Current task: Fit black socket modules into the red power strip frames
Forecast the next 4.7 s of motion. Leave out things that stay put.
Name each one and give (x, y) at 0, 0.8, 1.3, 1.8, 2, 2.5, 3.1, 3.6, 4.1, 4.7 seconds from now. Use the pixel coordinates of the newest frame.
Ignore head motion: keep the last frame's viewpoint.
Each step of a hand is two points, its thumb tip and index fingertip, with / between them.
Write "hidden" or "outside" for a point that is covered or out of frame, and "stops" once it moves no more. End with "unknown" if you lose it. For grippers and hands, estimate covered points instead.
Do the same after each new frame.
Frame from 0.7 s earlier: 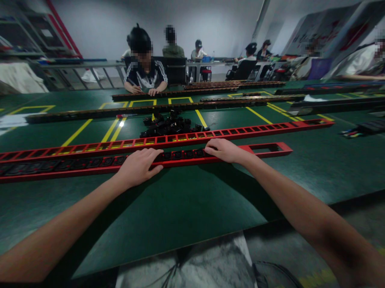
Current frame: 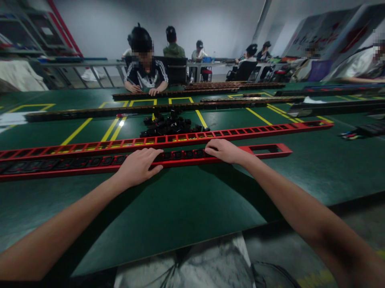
right hand: (204, 150)/(206, 154) (203, 150)/(207, 154) (204, 150)/(206, 154) (211, 146)/(206, 150) (210, 147)/(205, 150) (204, 146)/(207, 154) (202, 147)/(209, 151) (201, 149)/(207, 153) stops

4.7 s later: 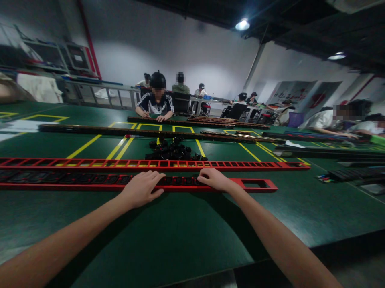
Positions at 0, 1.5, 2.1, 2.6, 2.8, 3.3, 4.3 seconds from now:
red power strip frame with black sockets: (146, 181) (100, 191) (93, 193) (96, 193) (95, 193) (98, 192) (91, 196)
left hand: (163, 189)/(165, 177) (150, 194)/(150, 175) (150, 191)/(147, 175) (149, 189)/(146, 174) (148, 190)/(146, 174) (149, 191)/(147, 174) (147, 195)/(145, 183)
right hand: (197, 178)/(201, 182) (197, 193)/(193, 176) (194, 193)/(193, 176) (196, 194)/(194, 177) (196, 194)/(193, 178) (196, 194)/(193, 178) (205, 191)/(199, 183)

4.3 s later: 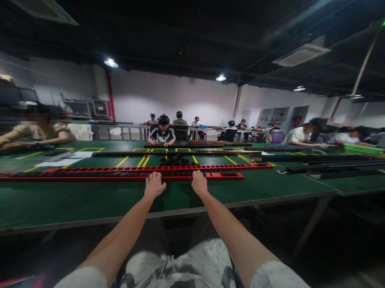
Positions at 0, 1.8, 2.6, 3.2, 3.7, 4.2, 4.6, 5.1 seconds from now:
red power strip frame with black sockets: (138, 177) (144, 177) (144, 177) (144, 177) (144, 177) (155, 175) (160, 174) (162, 175)
left hand: (163, 182)/(161, 177) (162, 183)/(162, 187) (162, 184)/(162, 189) (162, 184)/(162, 190) (165, 185)/(164, 191) (178, 180)/(177, 175) stops
right hand: (197, 178)/(193, 175) (197, 169)/(200, 167) (195, 171)/(198, 169) (195, 173)/(198, 172) (196, 173)/(197, 176) (190, 173)/(191, 172) (189, 180)/(188, 174) (191, 175)/(190, 175)

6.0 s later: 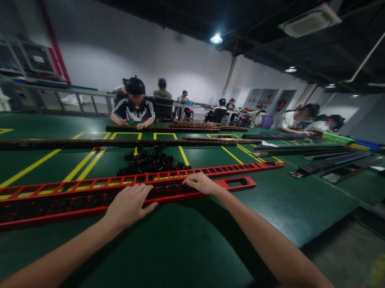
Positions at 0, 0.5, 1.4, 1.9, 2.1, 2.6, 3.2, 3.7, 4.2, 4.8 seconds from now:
left hand: (155, 201)/(152, 188) (156, 201)/(153, 189) (157, 201)/(153, 189) (157, 201)/(153, 190) (157, 201)/(153, 189) (156, 202)/(152, 190) (153, 201)/(152, 190) (156, 201)/(152, 190) (155, 201)/(152, 189) (153, 202)/(167, 193)
right hand: (185, 182)/(182, 186) (185, 185)/(179, 185) (179, 192)/(177, 192) (179, 193)/(177, 192) (179, 193)/(178, 192) (180, 193)/(178, 188) (174, 195)/(173, 191) (176, 194)/(175, 196) (175, 196)/(167, 189) (174, 197)/(167, 191)

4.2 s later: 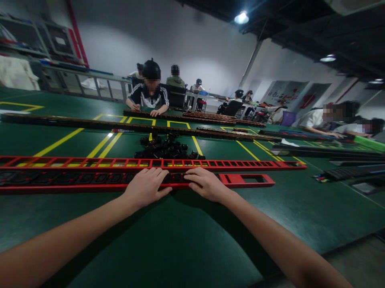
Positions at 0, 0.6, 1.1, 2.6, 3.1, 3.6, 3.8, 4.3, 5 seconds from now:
left hand: (170, 186)/(167, 175) (168, 187)/(182, 180) (169, 185)/(176, 172) (167, 184)/(172, 173) stops
right hand: (190, 184)/(182, 176) (189, 185)/(182, 178) (185, 190)/(182, 173) (193, 184)/(187, 176) stops

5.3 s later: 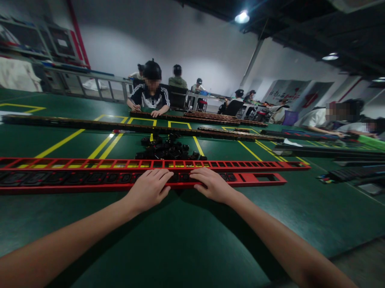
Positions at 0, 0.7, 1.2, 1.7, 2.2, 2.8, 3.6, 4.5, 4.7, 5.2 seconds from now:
left hand: (168, 185)/(173, 174) (169, 185)/(173, 174) (168, 185)/(173, 174) (168, 185)/(172, 173) (168, 185)/(172, 174) (168, 185)/(172, 174) (168, 185)/(172, 174) (168, 185)/(172, 174) (168, 185)/(172, 174) (169, 182)/(166, 167)
right hand: (195, 185)/(187, 178) (195, 185)/(188, 178) (193, 188)/(189, 172) (201, 188)/(196, 170) (196, 187)/(187, 174) (196, 187)/(186, 172) (195, 187)/(186, 173) (195, 187)/(188, 172) (197, 189)/(193, 170) (198, 187)/(195, 169)

